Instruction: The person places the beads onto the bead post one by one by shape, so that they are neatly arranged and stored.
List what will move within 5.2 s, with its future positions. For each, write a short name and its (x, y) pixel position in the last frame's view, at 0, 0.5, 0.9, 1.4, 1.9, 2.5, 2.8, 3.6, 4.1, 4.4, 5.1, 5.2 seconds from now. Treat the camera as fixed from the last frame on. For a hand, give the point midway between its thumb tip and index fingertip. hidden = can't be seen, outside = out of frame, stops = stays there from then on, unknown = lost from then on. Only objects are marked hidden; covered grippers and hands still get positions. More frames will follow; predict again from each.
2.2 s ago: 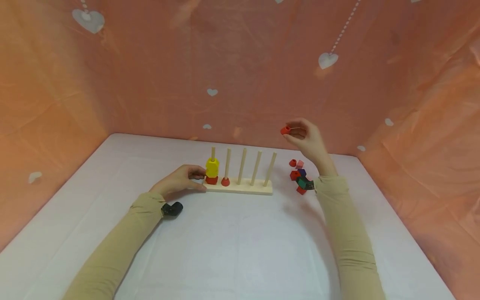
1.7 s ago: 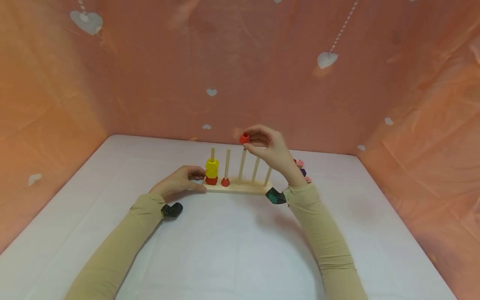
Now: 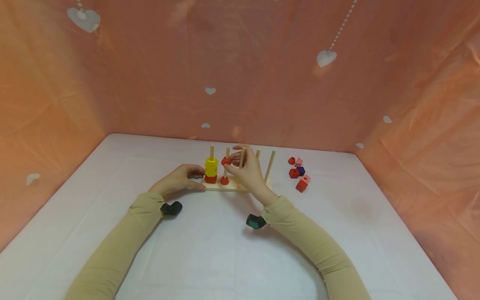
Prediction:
small red rounded bead: (227, 162) (225, 176) stops
small red rounded bead: (292, 161) (292, 161) (292, 161) (292, 161) (292, 161) (292, 161) (292, 161) (292, 163) (288, 142) (277, 133) (233, 142) (230, 144)
right hand: (225, 158) (224, 175) (230, 175) (252, 164) (288, 140) (287, 155) (288, 159) (287, 163) (285, 143) (274, 134) (229, 143) (226, 144)

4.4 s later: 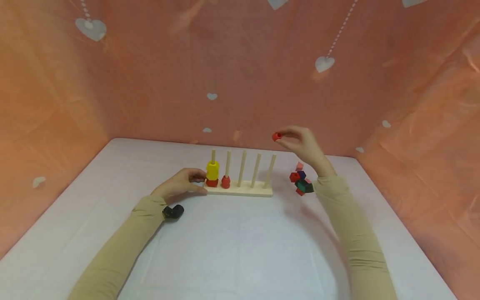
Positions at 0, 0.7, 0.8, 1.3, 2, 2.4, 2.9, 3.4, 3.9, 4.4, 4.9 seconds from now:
small red rounded bead: (276, 137) (233, 145) (230, 147) (228, 153) (226, 171) stops
right hand: (274, 138) (229, 146) (226, 147) (222, 153) (226, 165) (226, 171) (246, 164) (286, 159) (297, 179) (296, 188) (295, 191)

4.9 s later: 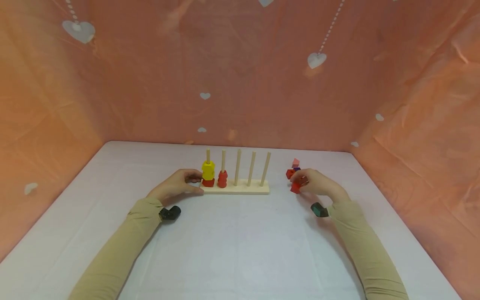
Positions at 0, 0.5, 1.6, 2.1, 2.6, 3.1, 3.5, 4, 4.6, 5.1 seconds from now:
red cube bead: (295, 187) (294, 184) (255, 134) (238, 145) (239, 157) (237, 171) (236, 182) stops
right hand: (293, 187) (290, 184) (252, 135) (235, 145) (236, 155) (236, 169) (237, 179) (248, 167) (287, 150) (288, 168)

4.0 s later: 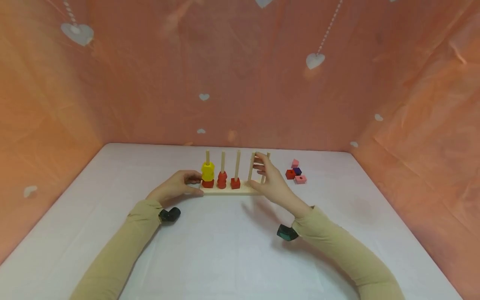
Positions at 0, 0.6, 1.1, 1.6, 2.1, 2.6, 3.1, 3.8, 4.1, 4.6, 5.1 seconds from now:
red cube bead: (290, 174) (290, 174) (290, 174) (290, 174) (290, 175) (290, 175) (292, 163) (273, 141) (250, 139) (238, 150) (238, 165)
right hand: (247, 168) (286, 150) (287, 168) (288, 172) (289, 173) (287, 175) (287, 164) (271, 141) (247, 139) (234, 150) (237, 160)

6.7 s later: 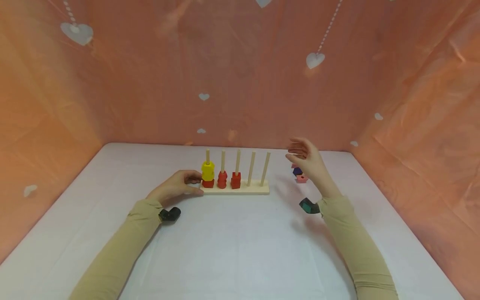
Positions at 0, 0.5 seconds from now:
right hand: (285, 147) (295, 163)

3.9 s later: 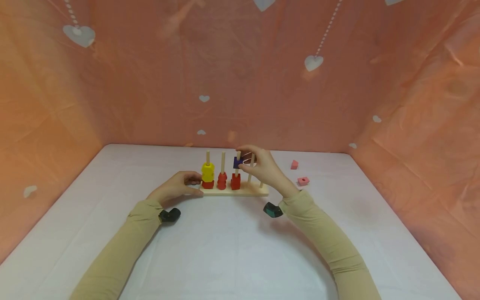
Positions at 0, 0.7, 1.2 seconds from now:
dark purple cube bead: (238, 163) (236, 173) (236, 173)
right hand: (234, 158) (239, 156) (267, 153)

